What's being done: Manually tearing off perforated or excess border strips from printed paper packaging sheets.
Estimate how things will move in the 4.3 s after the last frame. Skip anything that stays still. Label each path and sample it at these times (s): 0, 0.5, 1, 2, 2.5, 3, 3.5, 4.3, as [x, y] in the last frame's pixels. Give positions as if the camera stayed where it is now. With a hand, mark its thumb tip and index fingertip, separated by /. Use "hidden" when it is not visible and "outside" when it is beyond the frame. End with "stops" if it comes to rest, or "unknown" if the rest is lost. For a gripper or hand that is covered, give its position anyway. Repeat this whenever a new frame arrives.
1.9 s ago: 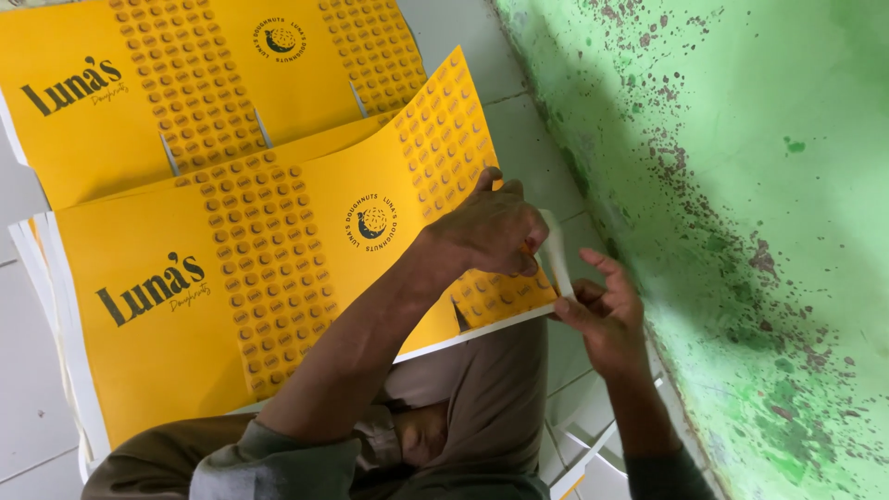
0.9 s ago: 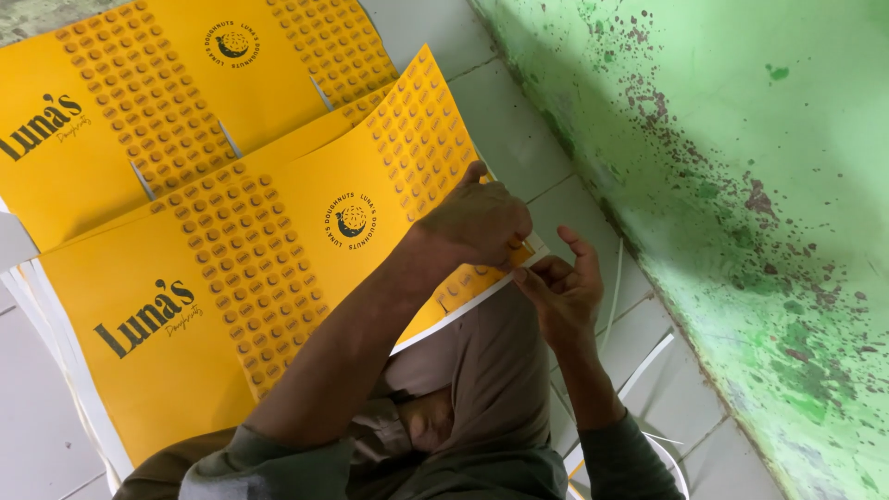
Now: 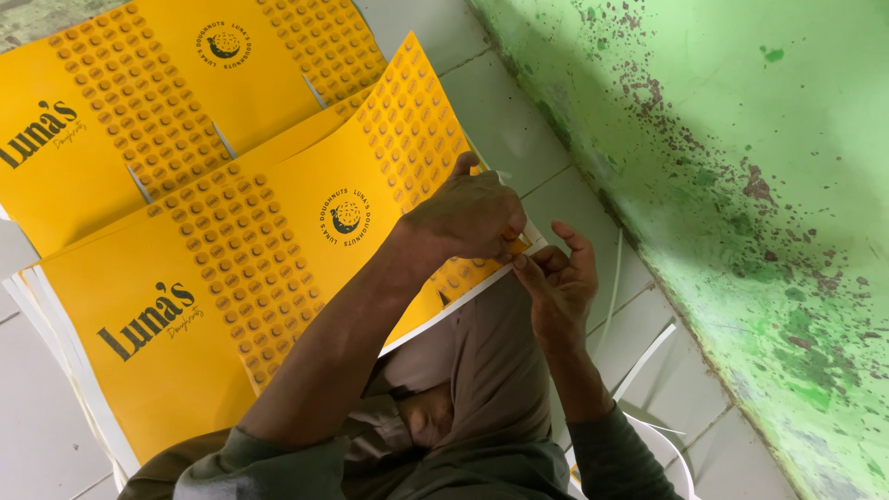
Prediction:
yellow printed packaging sheet: [278, 264] [284, 261] [300, 258] [306, 280] [301, 271] [296, 272] [294, 274] [286, 264]
long white paper border strip: [414, 333] [415, 328] [372, 352] [374, 358] [366, 358] [355, 361] [347, 368] [357, 349]
left hand: [504, 259]/[499, 244] [511, 250]/[512, 236] [440, 346]/[441, 354] [455, 306]/[449, 314] [448, 304]/[451, 308] [411, 325]/[419, 334] [403, 333]/[413, 331] [354, 343]/[363, 343]
right hand: [519, 257]/[557, 224] [508, 263]/[542, 231] [512, 267]/[533, 246] [440, 286]/[439, 244] [437, 297]/[436, 238] [435, 293]/[431, 243] [430, 294]/[422, 243] [429, 268]/[420, 231]

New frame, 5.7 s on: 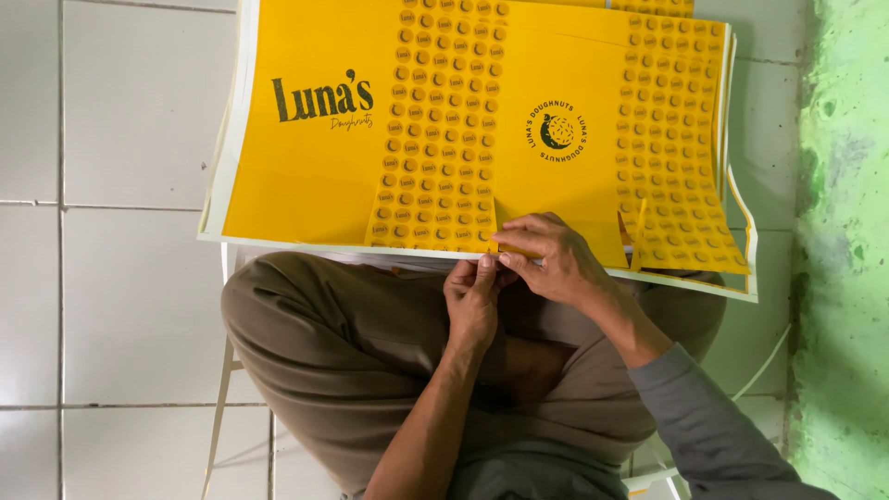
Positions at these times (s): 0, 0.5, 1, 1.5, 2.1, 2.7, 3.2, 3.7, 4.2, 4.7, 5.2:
long white paper border strip: [479, 257] [481, 259] [481, 267] [484, 268] [484, 265] [483, 269] [467, 269] [453, 267] [457, 263] [456, 265] [464, 274]
left hand: [487, 249]/[497, 255] [492, 249]/[493, 253] [477, 228]/[464, 246] [480, 231]/[463, 254] [480, 229]/[475, 241] [470, 229]/[475, 249] [448, 252]/[448, 235] [424, 260]/[427, 262] [435, 255]/[424, 254] [435, 255]/[416, 238] [432, 258]/[423, 250]
right hand: [503, 252]/[490, 237] [490, 246]/[489, 222] [493, 251]/[497, 216] [495, 232]/[508, 207] [499, 253]/[509, 224] [493, 266]/[497, 236] [483, 265]/[453, 241] [472, 255]/[462, 257] [472, 255]/[460, 249] [466, 255]/[458, 251] [461, 245]/[492, 193]

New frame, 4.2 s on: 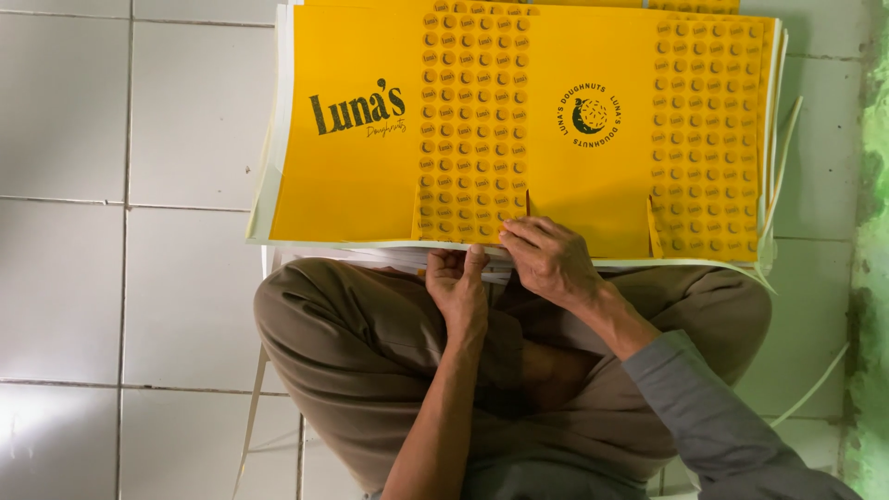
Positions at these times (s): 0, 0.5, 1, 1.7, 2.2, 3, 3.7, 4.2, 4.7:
long white paper border strip: [496, 250] [495, 252] [503, 260] [504, 266] [498, 267] [457, 246] [470, 233] [448, 238] [446, 238]
left hand: [474, 244]/[463, 244] [474, 244]/[455, 229] [471, 247]/[462, 240] [470, 250]/[464, 249] [410, 240]/[413, 238] [381, 237]/[394, 238] [433, 247]/[411, 232] [360, 235]/[358, 245] [348, 228]/[332, 257]
right hand: [510, 241]/[498, 236] [505, 242]/[496, 239] [499, 232]/[525, 178] [497, 226]/[521, 185] [526, 207]/[536, 186] [525, 198]/[530, 181] [517, 208]/[522, 200] [518, 222]/[535, 206] [520, 218]/[533, 200]

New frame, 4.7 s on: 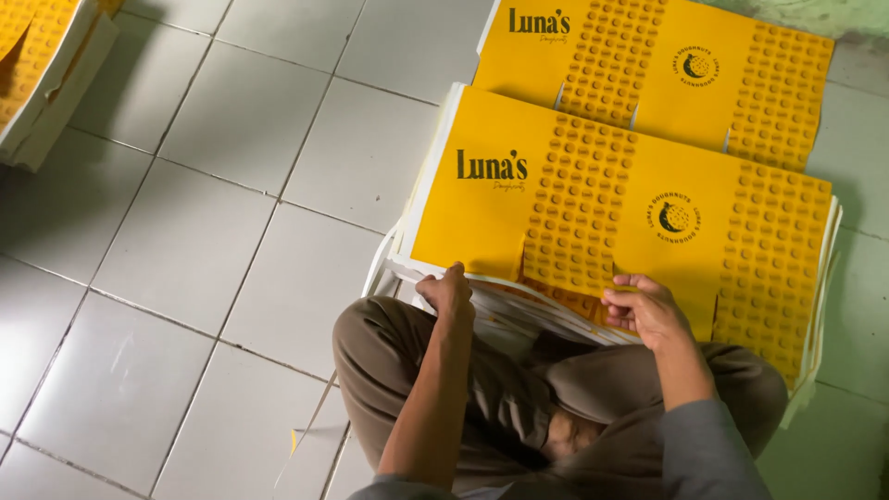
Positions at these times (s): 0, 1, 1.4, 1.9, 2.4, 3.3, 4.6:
yellow printed packaging sheet: [618, 215] [602, 203] [605, 210] [610, 210] stops
long white paper border strip: [535, 294] [524, 300] [521, 306] [513, 305] [513, 310] [456, 267] [417, 229]
left hand: [459, 265]/[434, 284] [461, 258]/[458, 256] [472, 268]/[462, 268] [462, 267]/[461, 275] [462, 268]/[461, 280] [421, 242]/[415, 244] [429, 241]/[423, 236]
right hand: [604, 296]/[615, 284] [482, 273]/[464, 249] [481, 270]/[460, 256] [471, 273]/[454, 261] [467, 275]/[454, 265] [479, 268]/[475, 271] [444, 248]/[429, 243]

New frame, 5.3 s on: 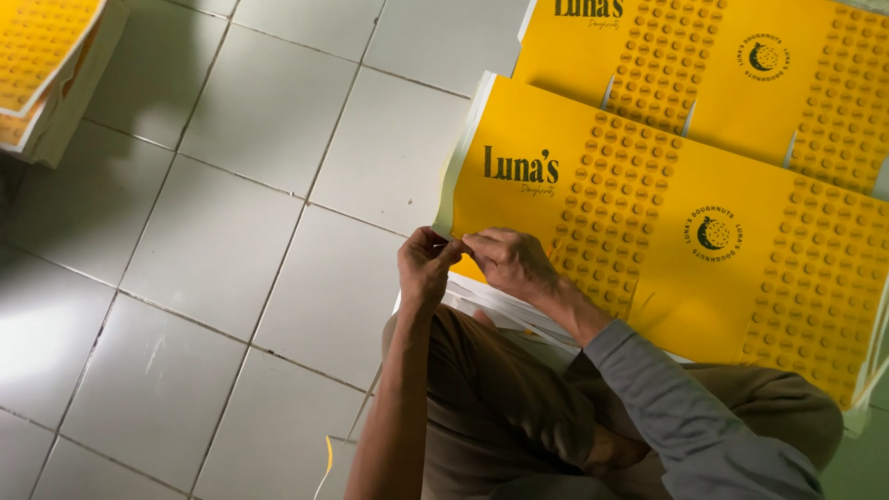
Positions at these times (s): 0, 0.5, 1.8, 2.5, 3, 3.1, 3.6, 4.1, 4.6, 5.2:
yellow printed packaging sheet: [664, 225] [666, 229] [662, 220] [657, 212] [658, 211] [659, 213] [656, 210] [661, 212] [660, 212] [653, 202]
long white paper border strip: [444, 229] [438, 234] [440, 243] [442, 221] [443, 215] [445, 216] [443, 213] [448, 202] [444, 196] [449, 201]
left hand: [462, 239]/[452, 235] [456, 246]/[454, 234] [444, 212]/[445, 227] [450, 224]/[442, 230] [452, 206]/[445, 216] [450, 205]/[445, 215] [447, 204]/[448, 213] [448, 201]/[448, 211] [443, 198]/[440, 208] [464, 164]/[456, 165]
right hand: [472, 251]/[460, 242] [472, 246]/[443, 216] [467, 253]/[463, 257] [480, 238]/[477, 199] [477, 239]/[475, 200] [473, 234]/[471, 191] [466, 233]/[462, 191] [465, 235]/[459, 189] [466, 234]/[459, 193] [487, 194]/[483, 150]

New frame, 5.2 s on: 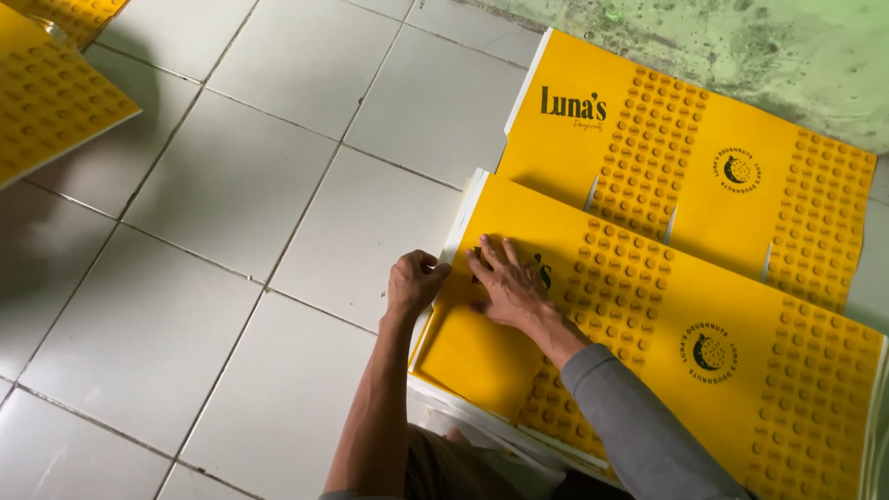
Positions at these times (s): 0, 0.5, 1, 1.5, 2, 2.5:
long white paper border strip: [428, 308] [434, 298] [432, 302] [440, 275] [470, 232] [451, 224]
left hand: [446, 269]/[436, 267] [445, 258]/[443, 261] [435, 258]/[434, 262] [460, 228]/[448, 220] [480, 188]/[475, 188] [454, 176]/[447, 175]
right hand: [471, 306]/[468, 255] [468, 303]/[464, 251] [477, 301]/[467, 256] [479, 281]/[481, 234] [480, 281]/[484, 220] [480, 286]/[487, 222]

